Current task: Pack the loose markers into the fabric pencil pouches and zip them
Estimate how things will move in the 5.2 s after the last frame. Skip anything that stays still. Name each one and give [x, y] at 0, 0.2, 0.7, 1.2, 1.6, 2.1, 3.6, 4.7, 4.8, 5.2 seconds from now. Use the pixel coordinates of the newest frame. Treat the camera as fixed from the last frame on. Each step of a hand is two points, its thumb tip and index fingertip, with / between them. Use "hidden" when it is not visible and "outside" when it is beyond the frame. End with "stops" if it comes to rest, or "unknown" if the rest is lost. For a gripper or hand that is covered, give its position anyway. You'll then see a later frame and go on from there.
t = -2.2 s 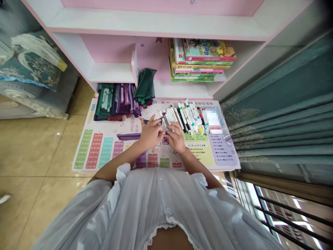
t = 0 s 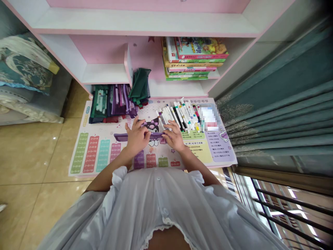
left hand: [149, 132]/[147, 136] [148, 133]/[146, 136] [146, 133]/[143, 137] [142, 132]/[139, 136] [140, 132]/[138, 136] [136, 132]/[136, 136] [126, 131]/[125, 135] [119, 130]/[117, 135] [118, 130]/[116, 135] [116, 131]/[114, 134]

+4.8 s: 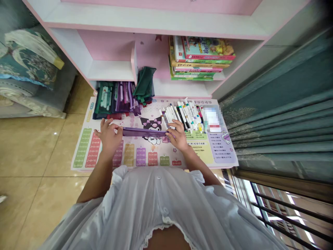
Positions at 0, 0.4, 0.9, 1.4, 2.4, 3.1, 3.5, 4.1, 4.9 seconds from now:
purple mesh pencil pouch: [143, 133] [143, 133] [143, 138] [143, 142] [147, 136] [146, 138] [148, 136] stops
gray and white marker: [163, 119] [163, 119] [163, 119] [165, 119] [153, 120] [145, 128] hidden hidden hidden
white marker: hidden hidden hidden hidden hidden hidden [165, 118] [163, 118] [146, 128]
left hand: [121, 127]/[120, 131] [119, 127]/[118, 131] [134, 131]/[133, 131] [143, 136]/[140, 142] [145, 133]/[144, 139] [143, 133]/[144, 137] stops
right hand: [167, 133]/[166, 133] [166, 133]/[166, 133] [166, 131]/[164, 130] [161, 120]/[161, 117] [154, 128]/[156, 131] [149, 128]/[150, 130] [166, 123]/[167, 122] [163, 123]/[164, 126] [146, 129]/[148, 130]

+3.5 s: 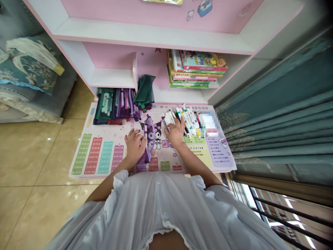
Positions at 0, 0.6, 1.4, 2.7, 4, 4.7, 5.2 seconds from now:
white marker: [164, 123] [163, 124] [146, 133] hidden hidden hidden hidden
white marker: hidden hidden [164, 123] [152, 133] [145, 136] hidden hidden
white marker: hidden hidden hidden hidden [166, 122] [145, 136] [146, 135]
right hand: [166, 128]/[167, 128] [163, 128]/[164, 131] [146, 134]/[149, 135] [153, 138]/[155, 142] [158, 129]/[160, 129] [147, 136]/[149, 137] [156, 127]/[158, 128]

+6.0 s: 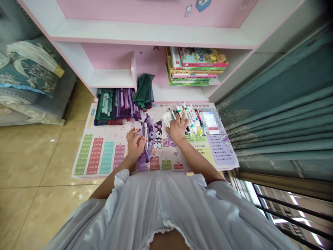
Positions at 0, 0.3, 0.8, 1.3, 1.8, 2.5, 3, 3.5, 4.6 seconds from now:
white marker: [165, 121] [164, 121] [152, 129] [149, 132] [149, 133] hidden hidden hidden hidden
white marker: hidden hidden hidden [165, 120] [166, 121] [149, 130] [149, 134] [149, 134] hidden
white marker: hidden hidden hidden hidden hidden hidden [167, 118] [168, 120] [149, 134]
right hand: [168, 127]/[170, 125] [165, 127]/[166, 127] [154, 136]/[156, 138] [148, 134]/[151, 137] [167, 127]/[168, 127] [150, 136]/[153, 138] [153, 129]/[156, 131] [168, 128]/[169, 127] [161, 127]/[163, 127]

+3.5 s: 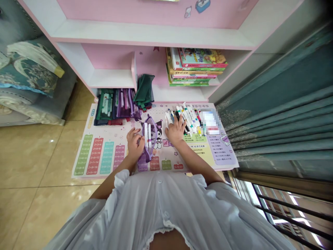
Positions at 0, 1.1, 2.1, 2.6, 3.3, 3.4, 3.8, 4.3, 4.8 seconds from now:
white marker: [168, 120] [149, 134] hidden hidden hidden hidden hidden hidden hidden
white marker: hidden [169, 118] [165, 122] [151, 130] [150, 133] hidden hidden hidden hidden
white marker: hidden hidden hidden hidden [165, 119] [165, 119] [165, 120] [151, 131] [150, 129]
right hand: [168, 128]/[169, 127] [161, 127]/[163, 127] [168, 129]/[168, 128] [154, 138]/[156, 140] [166, 126]/[167, 126] [166, 126]/[167, 126] [166, 126]/[166, 126] [156, 135]/[157, 138] [150, 136]/[152, 137]

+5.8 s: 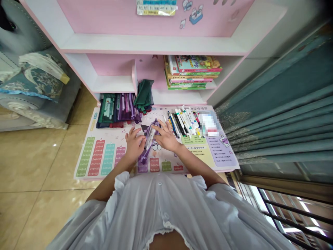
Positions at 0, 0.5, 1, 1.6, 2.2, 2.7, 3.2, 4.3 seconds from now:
purple mesh pencil pouch: [149, 141] [147, 139] [146, 135] stops
left hand: [144, 139]/[145, 139] [146, 139]/[146, 138] [137, 138]/[135, 137] stops
right hand: [155, 138]/[154, 140] [154, 140]/[153, 142] [155, 137]/[155, 137] [136, 142]/[138, 137] [138, 136]/[138, 139] [140, 136]/[139, 138] [142, 135]/[142, 138] [146, 134]/[145, 137]

